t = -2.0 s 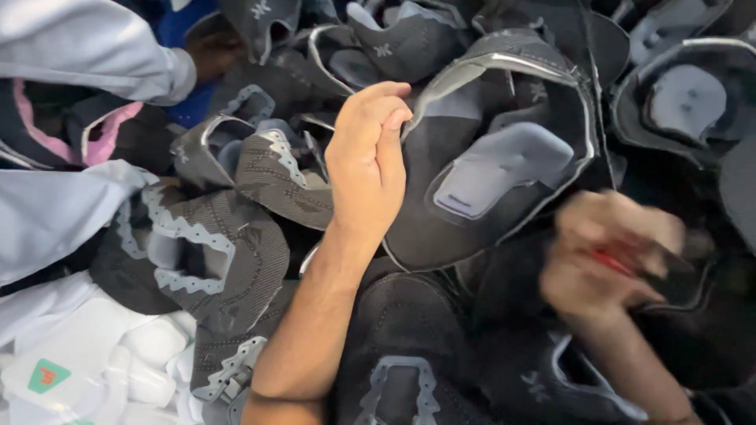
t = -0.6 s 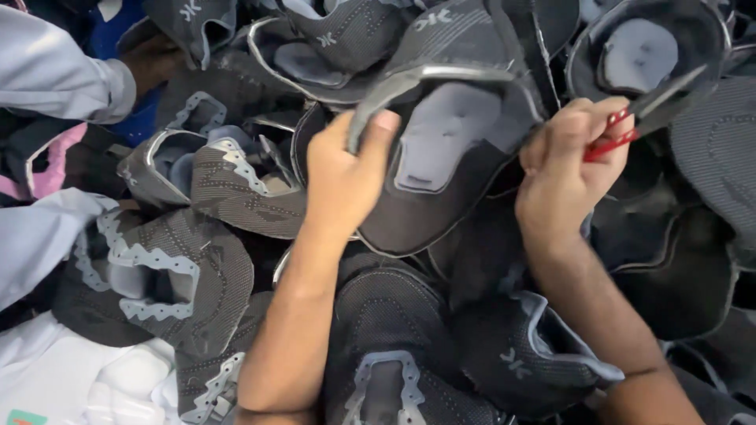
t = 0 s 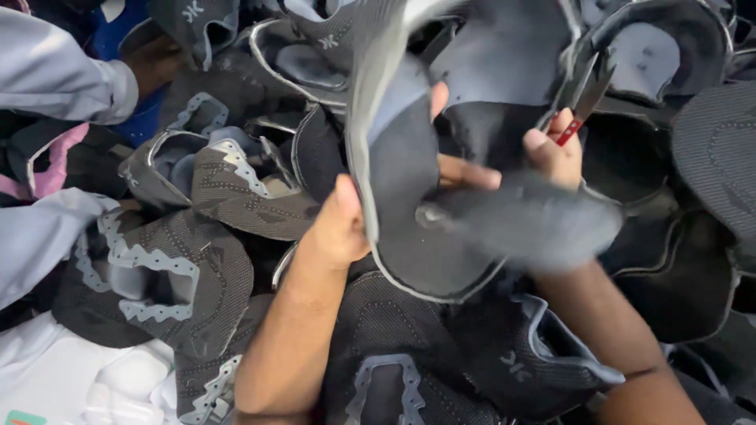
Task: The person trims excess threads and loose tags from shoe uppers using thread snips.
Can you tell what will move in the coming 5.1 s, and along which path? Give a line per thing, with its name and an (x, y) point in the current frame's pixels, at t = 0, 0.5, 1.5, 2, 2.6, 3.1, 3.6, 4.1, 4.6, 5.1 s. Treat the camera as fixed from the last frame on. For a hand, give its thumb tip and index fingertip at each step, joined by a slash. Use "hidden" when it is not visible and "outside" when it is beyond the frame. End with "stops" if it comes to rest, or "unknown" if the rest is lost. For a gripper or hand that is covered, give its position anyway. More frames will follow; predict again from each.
red-handled thread snips: (581, 109) (579, 113) (538, 125) (544, 146) (582, 131) (614, 119) (467, 136) (459, 146) (451, 156) (602, 117)
dark gray knit shoe upper: (461, 142) (433, 134) (403, 116) (430, 71) (495, 116) (379, 94) (368, 72) (390, 92) (407, 101) (394, 124)
left hand: (340, 170)/(451, 95) (296, 170)/(421, 79) (259, 146)/(373, 95) (458, 188)/(412, 122) (287, 94)/(376, 97) (354, 150)/(347, 113) (353, 122)/(361, 101) (374, 132)/(377, 99) (383, 136)/(397, 119) (330, 121)/(341, 84)
right hand: (540, 140)/(546, 141) (524, 133)/(544, 132) (506, 139)/(515, 94) (592, 131)/(506, 97) (569, 111)/(556, 148) (614, 111)/(569, 90) (455, 147)/(481, 143) (478, 142)/(484, 174) (434, 172)/(466, 159) (639, 126)/(572, 138)

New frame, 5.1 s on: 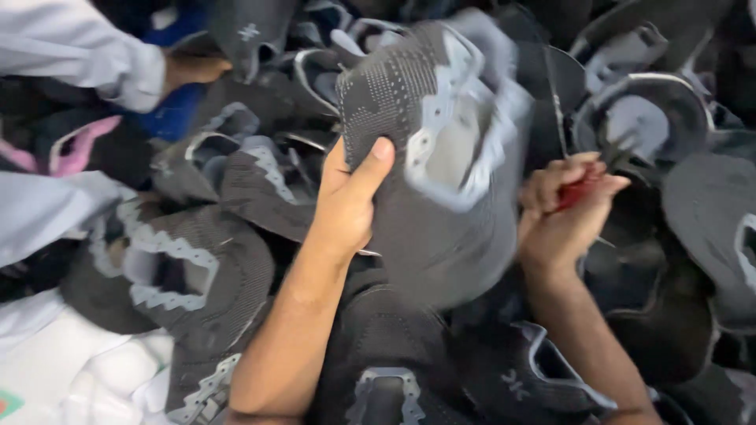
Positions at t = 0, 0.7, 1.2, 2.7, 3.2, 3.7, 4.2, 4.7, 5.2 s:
red-handled thread snips: (594, 175) (592, 167) (741, 229) (467, 187) (471, 190) (514, 174) (517, 175) (472, 171) (527, 169)
dark gray knit shoe upper: hidden hidden hidden (420, 94) (409, 111) (413, 110) (422, 102) (428, 83) (459, 129)
left hand: (387, 144)/(396, 117) (360, 115)/(316, 72) (400, 132)/(391, 105) (356, 124)/(361, 109) (363, 142)/(346, 130) (362, 130)/(369, 121) (440, 154)/(437, 129) (401, 129)/(407, 119) (459, 223)/(458, 148)
right hand: (624, 185)/(569, 190) (625, 177)/(565, 182) outside/(711, 198) (478, 175)/(451, 200) (480, 182)/(457, 203) (529, 171)/(503, 170) (540, 165)/(496, 167) (484, 158)/(458, 174) (549, 171)/(506, 140)

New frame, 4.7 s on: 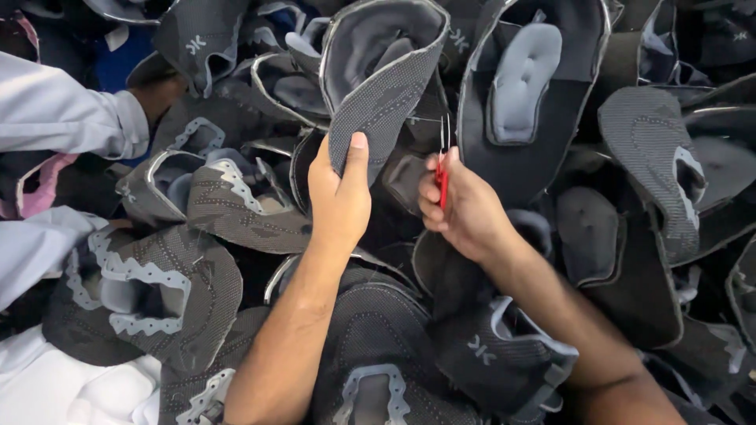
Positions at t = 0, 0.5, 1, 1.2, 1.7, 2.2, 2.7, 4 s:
red-handled thread snips: (444, 165) (498, 157) (544, 151) (511, 158) (436, 173) (440, 182) (443, 178) (428, 203)
dark gray knit shoe upper: (380, 83) (419, 127) (377, 124) (332, 97) (369, 129) (361, 124) (358, 128) (392, 167)
left hand: (358, 135)/(366, 122) (426, 227)/(419, 147) (335, 135)/(330, 108) (328, 134)/(320, 119) (361, 151)/(363, 137) (351, 148)/(353, 136) (347, 147)/(350, 135) (384, 173)/(389, 166)
right hand: (455, 150)/(430, 170) (519, 158)/(475, 129) (525, 152)/(496, 138) (518, 162)/(498, 171) (429, 190)/(446, 182) (436, 196)/(447, 196) (438, 192)/(451, 195) (434, 216)/(444, 214)

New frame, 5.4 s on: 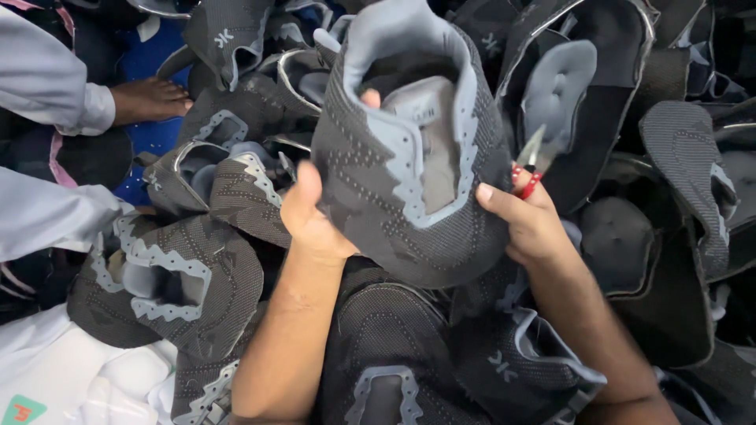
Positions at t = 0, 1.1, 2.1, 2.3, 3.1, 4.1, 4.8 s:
red-handled thread snips: (529, 165) (546, 172) (483, 172) stops
dark gray knit shoe upper: (413, 153) (413, 166) (398, 152) (407, 147) (406, 158) (398, 152) (400, 152)
left hand: (302, 162)/(363, 101) (341, 128)/(409, 119) (325, 142)/(375, 107) (354, 160)/(397, 118) (343, 149)/(393, 114) (333, 150)/(380, 104) (332, 150)/(380, 101)
right hand: (482, 193)/(466, 162) (500, 175)/(509, 156) (473, 184)/(485, 186) (472, 186)/(484, 191) (472, 185)/(485, 184) stops

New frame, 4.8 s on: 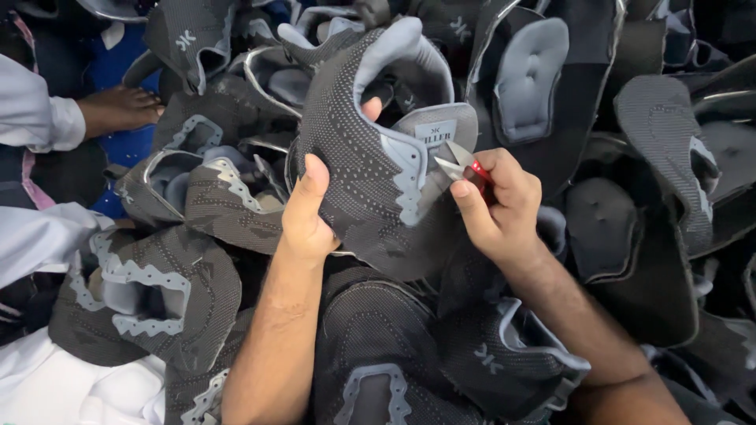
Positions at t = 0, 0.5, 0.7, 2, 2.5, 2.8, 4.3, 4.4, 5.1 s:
red-handled thread snips: (464, 169) (456, 151) (480, 156) (663, 79) (579, 82) outside hidden hidden hidden
dark gray knit shoe upper: (378, 153) (384, 174) (389, 179) (383, 150) (377, 150) (380, 146) outside (337, 27) (347, 117)
dark gray knit shoe upper: (540, 85) (540, 85) (540, 85) (540, 85) (540, 85) (621, 90) hidden hidden hidden
dark gray knit shoe upper: (667, 153) hidden hidden (614, 211) (581, 209) (635, 218) hidden hidden hidden
dark gray knit shoe upper: hidden hidden hidden hidden hidden hidden (744, 50) (744, 50) (666, 115)
left hand: (307, 158)/(355, 104) (299, 148)/(353, 112) (316, 154)/(363, 117) (316, 123)/(350, 111) (313, 121)/(345, 108) (314, 110)/(345, 95) outside (267, 49)/outside (271, 154)/(314, 104)
right hand: (456, 179)/(468, 177) (449, 160)/(454, 156) (460, 155)/(455, 150) (617, 94)/(646, 103) (567, 101)/(589, 112) (654, 147)/(641, 157) outside/(403, 421) (607, 424)/(549, 407) (675, 115)/(699, 97)

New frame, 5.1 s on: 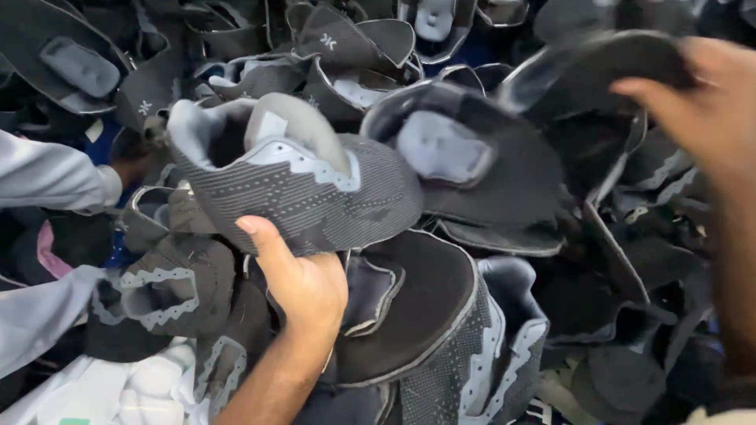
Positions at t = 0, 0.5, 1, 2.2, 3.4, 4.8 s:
red-handled thread snips: hidden hidden hidden (470, 133) (471, 137) (435, 150)
dark gray knit shoe upper: (295, 183) (303, 178) (300, 181) (382, 145) (388, 148) (358, 161)
dark gray knit shoe upper: (591, 89) (514, 316) (467, 317) stops
left hand: (242, 226)/(272, 181) (281, 215)/(302, 175) (273, 211)/(288, 177) (303, 135)/(358, 113) (364, 170)/(393, 150) (381, 158)/(379, 144)
right hand: (603, 84)/(620, 62) (550, 268)/(537, 247) (676, 286)/(650, 260) (433, 152)/(432, 126) (445, 135)/(440, 130) (426, 157)/(442, 149)

